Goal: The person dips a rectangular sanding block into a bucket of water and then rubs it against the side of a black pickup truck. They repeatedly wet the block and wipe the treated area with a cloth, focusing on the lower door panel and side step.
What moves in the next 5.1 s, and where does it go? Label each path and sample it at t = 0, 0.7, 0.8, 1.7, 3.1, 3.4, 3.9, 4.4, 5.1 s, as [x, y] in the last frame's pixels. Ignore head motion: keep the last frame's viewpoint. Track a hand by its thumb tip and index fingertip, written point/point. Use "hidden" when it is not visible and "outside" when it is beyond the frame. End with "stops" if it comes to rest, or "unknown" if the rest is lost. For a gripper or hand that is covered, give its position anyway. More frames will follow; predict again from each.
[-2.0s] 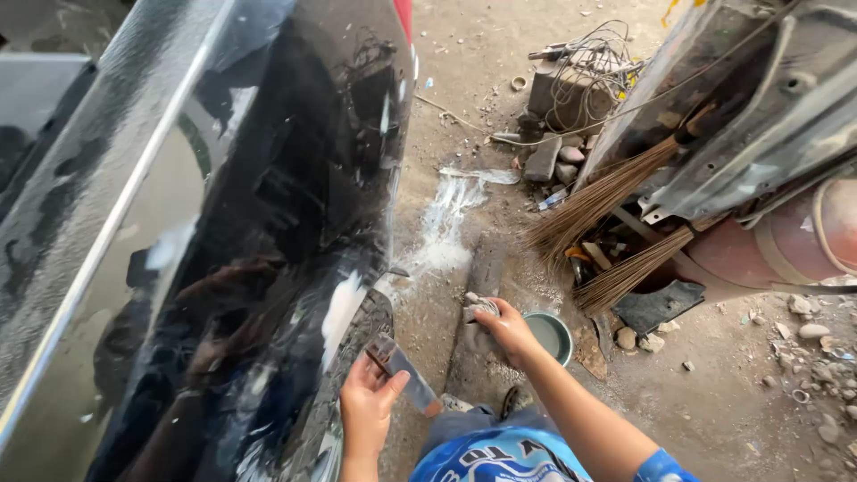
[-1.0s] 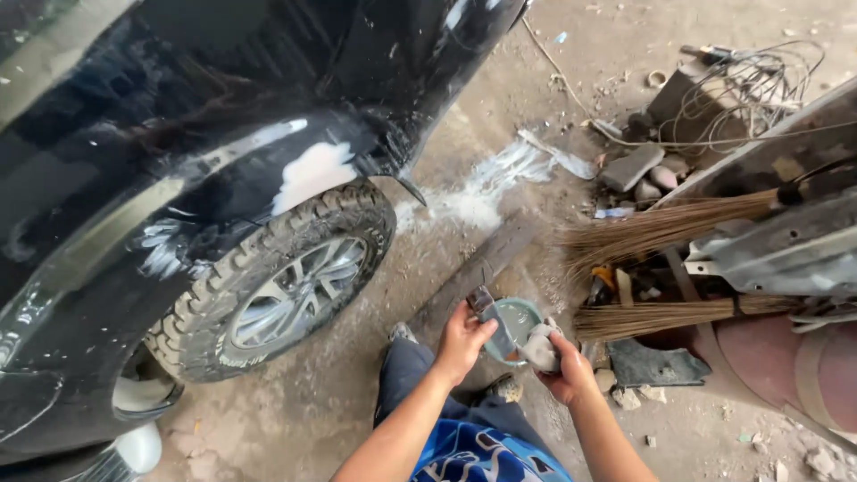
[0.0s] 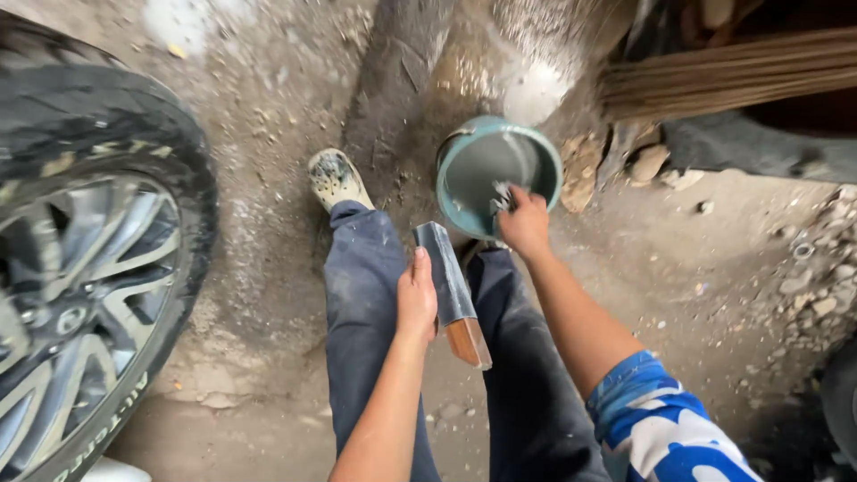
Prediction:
brown sanding block wrapped in sandpaper: [451, 295] [467, 243] [464, 243] [475, 222] [478, 220] stops
grey-white cloth rag: [503, 199] [505, 153] [505, 153] [510, 161] stops
grey sandpaper sheet with tan backing: [445, 273] hidden hidden [497, 232] [494, 212] stops
left hand: [420, 250]/[442, 255] [486, 259]/[452, 227] [484, 258]/[450, 227] [488, 250]/[467, 229] [486, 239]/[486, 238] [487, 240]/[484, 237] [482, 237]/[483, 238] [487, 239]/[483, 237] [492, 239]/[490, 235]
right hand: [499, 211]/[511, 188] [495, 167]/[493, 143] [487, 174]/[488, 156] [506, 257]/[500, 242] [494, 260]/[506, 222] [497, 258]/[506, 223] [492, 261]/[506, 222] [499, 259]/[512, 220] [504, 259]/[513, 221]

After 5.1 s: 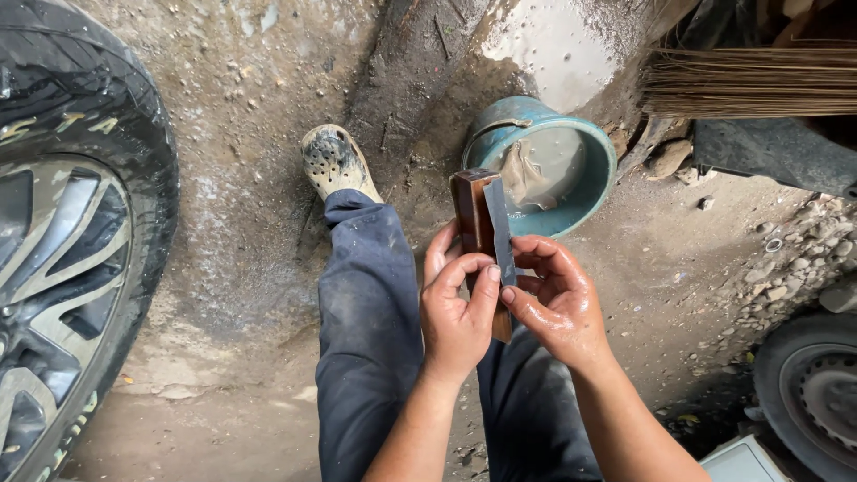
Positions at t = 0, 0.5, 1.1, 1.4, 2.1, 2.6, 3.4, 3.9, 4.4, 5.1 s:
brown sanding block wrapped in sandpaper: [478, 238] [482, 238] [486, 237] [487, 235] [495, 241] [499, 284] [480, 256] [480, 324] [589, 415] outside
grey sandpaper sheet with tan backing: [499, 232] [501, 233] [504, 233] [503, 236] [511, 244] [557, 260] [478, 189] stops
left hand: [494, 269]/[491, 262] [493, 269]/[491, 265] [495, 268]/[496, 267] [496, 271]/[496, 270] [504, 278]/[503, 275] [460, 271]/[479, 257] [462, 263]/[463, 251] [453, 384]/[447, 323] outside outside
right hand: [505, 294]/[518, 243] [508, 297]/[522, 244] [510, 295]/[522, 245] [502, 300]/[526, 248] [515, 296]/[535, 254] [586, 266]/[578, 244] [498, 272]/[499, 226] [475, 385]/[503, 281] [548, 481]/[564, 359] outside

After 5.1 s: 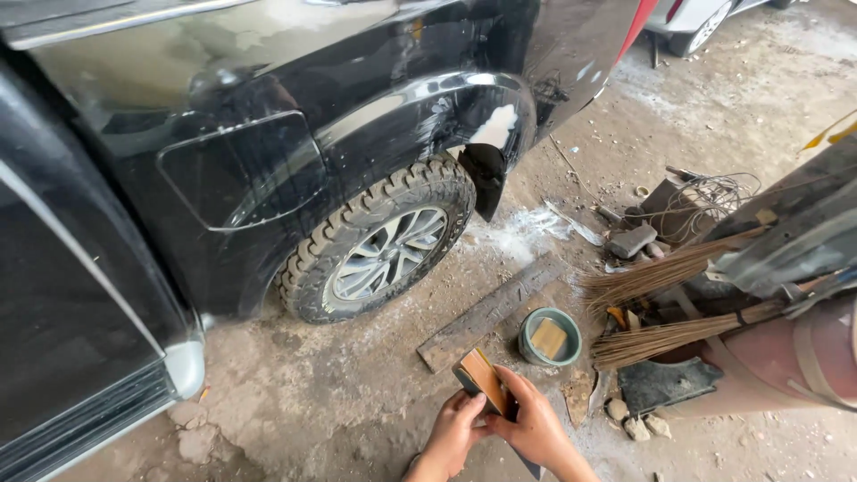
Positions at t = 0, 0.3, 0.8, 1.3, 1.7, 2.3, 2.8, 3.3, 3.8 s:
brown sanding block wrapped in sandpaper: [485, 383] [492, 446] outside outside outside outside outside [211, 466] [186, 481]
left hand: [478, 396]/[487, 391] [499, 460]/[503, 449] outside outside outside outside outside outside outside
right hand: [492, 421]/[499, 364] outside/[510, 428] outside outside outside outside outside/[274, 459] [256, 460]/[255, 444] [264, 452]/[255, 442]

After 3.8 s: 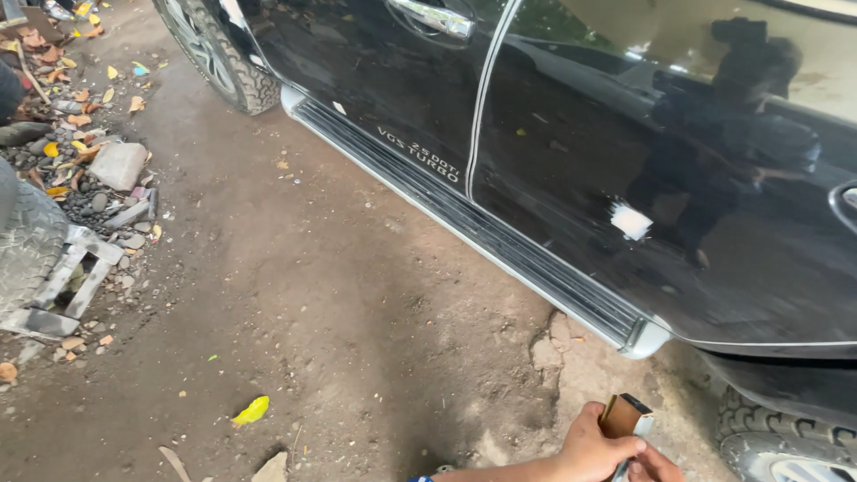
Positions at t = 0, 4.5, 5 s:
brown sanding block wrapped in sandpaper: [624, 423] outside outside
left hand: [640, 443]/[613, 418] outside outside

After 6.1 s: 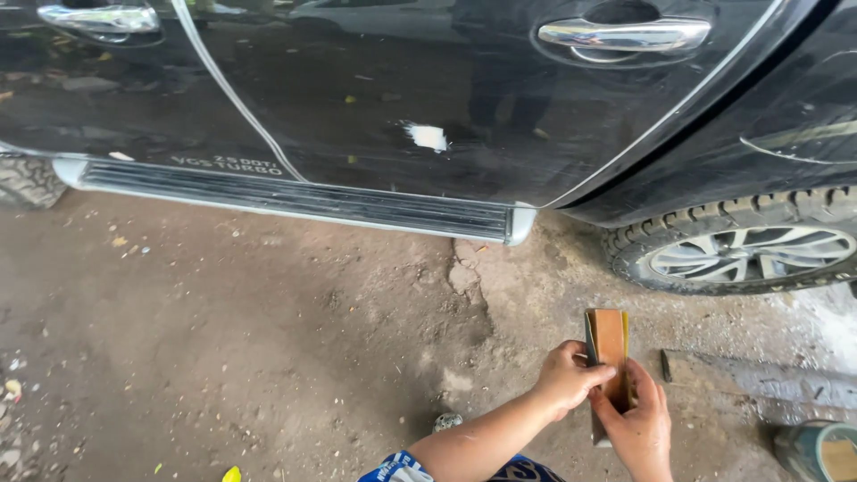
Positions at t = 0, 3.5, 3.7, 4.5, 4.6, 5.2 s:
brown sanding block wrapped in sandpaper: [608, 364] hidden [804, 407] [809, 426] [806, 422] [835, 440]
grey sandpaper sheet with tan backing: [838, 455] [838, 455] [838, 455] [838, 455] outside outside

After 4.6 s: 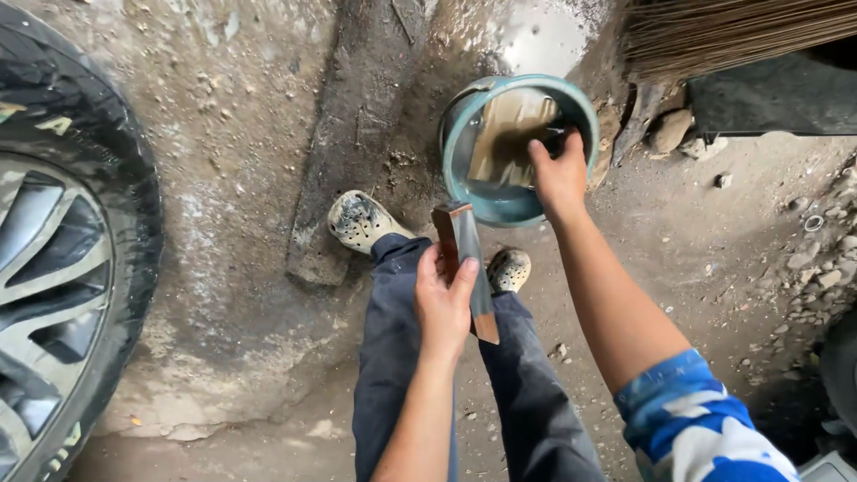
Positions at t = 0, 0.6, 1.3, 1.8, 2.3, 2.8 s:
brown sanding block wrapped in sandpaper: [465, 270] [496, 270] [505, 275] [503, 270] [494, 278] [495, 262]
grey sandpaper sheet with tan backing: [513, 139] [511, 252] [506, 268] [505, 257] [490, 262] [485, 248]
left hand: [472, 262]/[453, 243] [490, 262]/[494, 236] [488, 279]/[502, 262] [479, 270]/[507, 254] [474, 257]/[491, 246] [473, 244]/[491, 236]
right hand: [532, 147]/[553, 129] [518, 282]/[524, 253] [514, 282]/[546, 233] [502, 284]/[536, 238] [509, 193]/[536, 151] [518, 165]/[524, 154]

